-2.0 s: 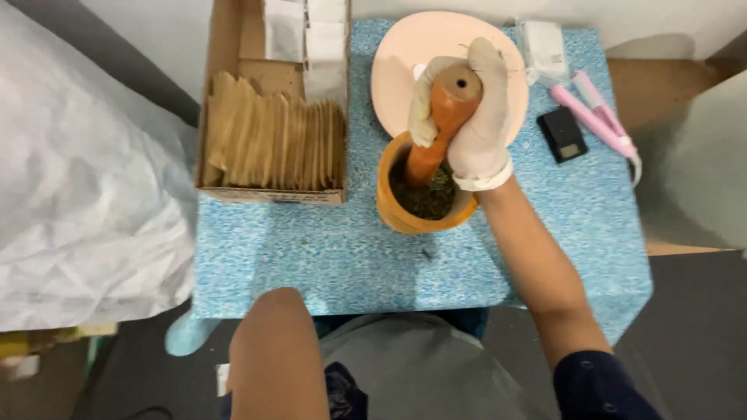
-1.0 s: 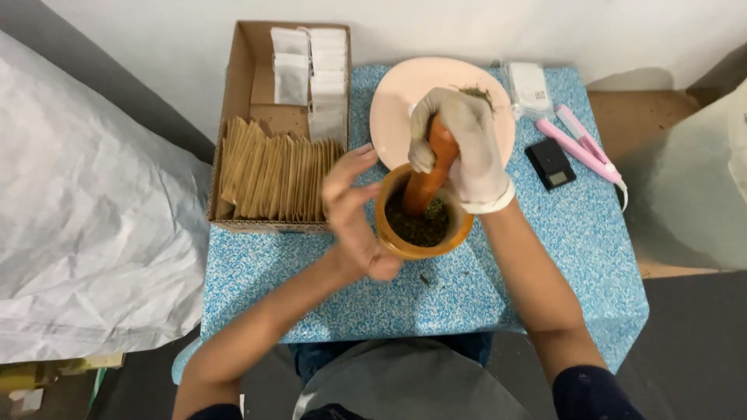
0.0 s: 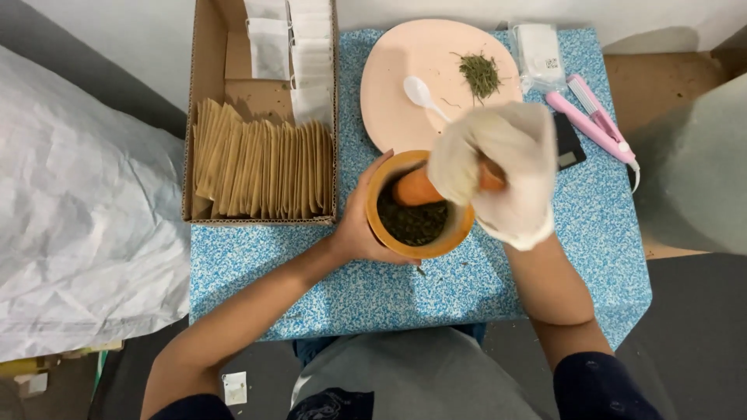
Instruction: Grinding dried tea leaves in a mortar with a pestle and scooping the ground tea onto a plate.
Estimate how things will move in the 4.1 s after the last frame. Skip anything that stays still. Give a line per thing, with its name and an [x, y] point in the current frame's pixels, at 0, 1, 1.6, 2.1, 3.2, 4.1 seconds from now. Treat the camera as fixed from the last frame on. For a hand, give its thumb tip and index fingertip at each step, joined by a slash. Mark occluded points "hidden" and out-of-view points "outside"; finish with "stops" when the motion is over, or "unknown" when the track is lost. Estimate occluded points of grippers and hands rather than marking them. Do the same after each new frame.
wooden pestle: [447, 182] [451, 175] [453, 174] [428, 185] [437, 174] [419, 191]
right hand: [467, 139]/[469, 206] [451, 129]/[465, 203] [470, 129]/[460, 201] [427, 148]/[427, 213] [435, 140]/[429, 220] [415, 143]/[424, 230]

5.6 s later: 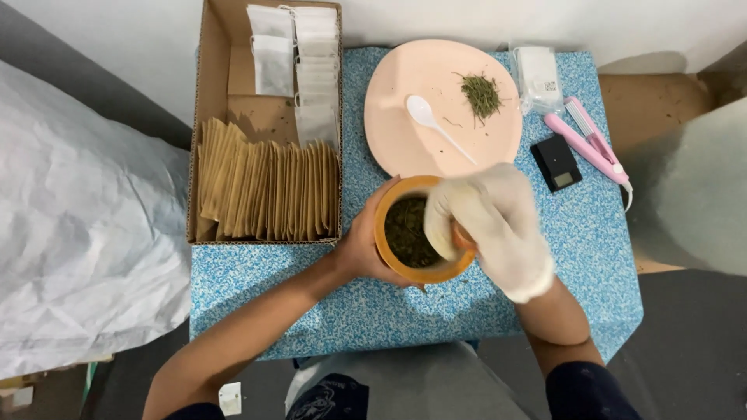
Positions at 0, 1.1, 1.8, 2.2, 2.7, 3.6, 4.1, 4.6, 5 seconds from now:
wooden pestle: [455, 233] [460, 228] [433, 236] [435, 231] [450, 228] [445, 231] [451, 234] [445, 238] [455, 246]
right hand: [437, 193]/[452, 268] [466, 159]/[438, 219] [466, 192]/[431, 261] [456, 201]/[424, 255] [467, 206]/[445, 250] [433, 209]/[430, 261] [432, 202]/[441, 261] [431, 202]/[435, 260] [449, 202]/[457, 268]

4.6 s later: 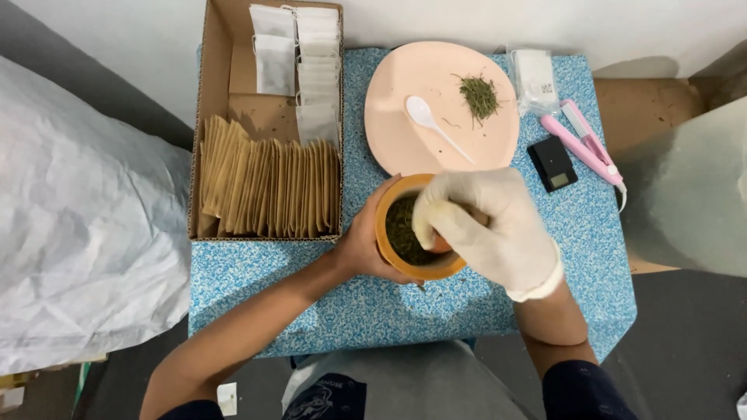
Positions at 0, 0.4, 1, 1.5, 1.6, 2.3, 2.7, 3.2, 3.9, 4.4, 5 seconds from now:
wooden pestle: [452, 231] [461, 238] [462, 251] [450, 245] [448, 245] [462, 237] [472, 231] [465, 217] [459, 213] [470, 208] [460, 219]
right hand: [438, 196]/[441, 253] [457, 195]/[463, 261] [467, 205]/[474, 274] [427, 202]/[450, 273] [423, 196]/[441, 263] [440, 250]/[453, 210] [463, 256]/[468, 213] [455, 242]/[439, 216] [451, 205]/[465, 236] [508, 197]/[490, 247] [485, 217]/[478, 258]

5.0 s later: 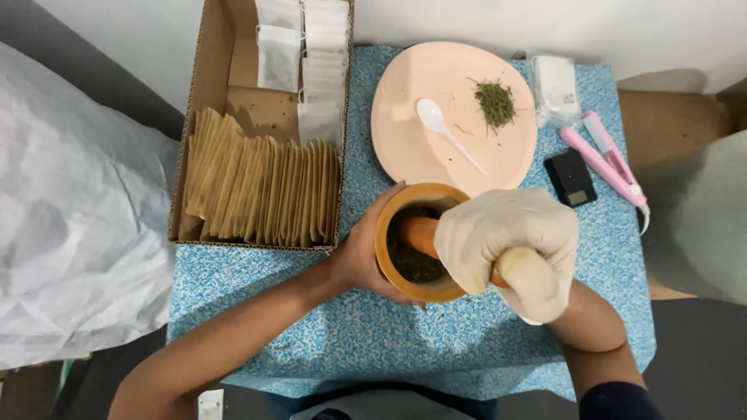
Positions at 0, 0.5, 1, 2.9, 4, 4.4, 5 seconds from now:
wooden pestle: [465, 247] [483, 244] [475, 229] [485, 252] [502, 282] [464, 241] [478, 242]
right hand: [496, 249]/[484, 295] [505, 259]/[500, 294] [493, 243]/[496, 277] [603, 269]/[529, 300] [546, 293]/[526, 286] [535, 239]/[480, 281] [492, 249]/[487, 274]

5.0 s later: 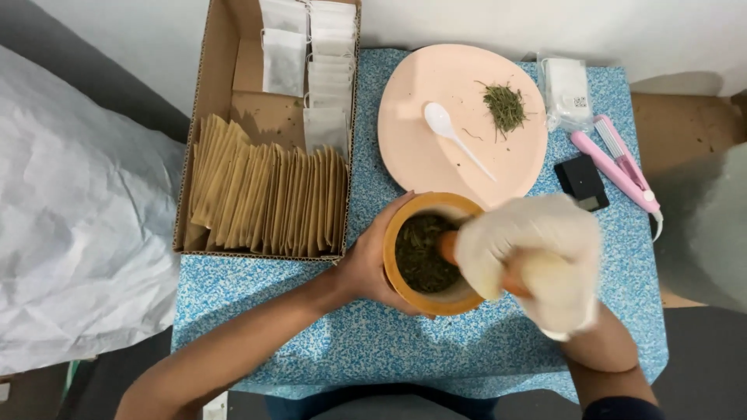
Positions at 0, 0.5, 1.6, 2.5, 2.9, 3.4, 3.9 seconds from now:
wooden pestle: [493, 261] [494, 251] [498, 261] [499, 272] [492, 296] [489, 269] [521, 285]
right hand: [507, 270]/[502, 295] [538, 248]/[517, 290] [546, 277]/[518, 267] [501, 252]/[505, 284] [543, 280]/[514, 338] [484, 290]/[496, 311] [559, 279]/[518, 323]

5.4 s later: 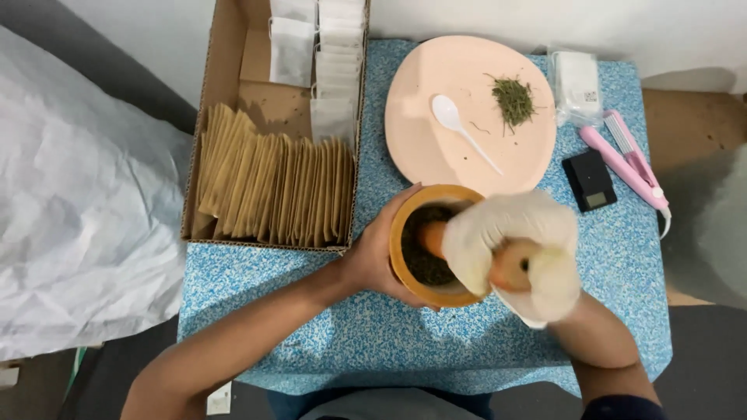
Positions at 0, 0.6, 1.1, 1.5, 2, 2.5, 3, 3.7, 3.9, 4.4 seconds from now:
wooden pestle: [479, 252] [486, 253] [488, 245] [493, 263] [489, 266] [500, 256] [495, 268] [496, 250] [504, 247] [493, 270]
right hand: [495, 267]/[490, 296] [516, 281]/[515, 235] [569, 242]/[585, 185] [541, 244]/[507, 285] [582, 265]/[496, 301] [553, 294]/[557, 263] [513, 249]/[463, 271] [521, 257]/[498, 259] [514, 234]/[492, 271] [527, 235]/[480, 291]

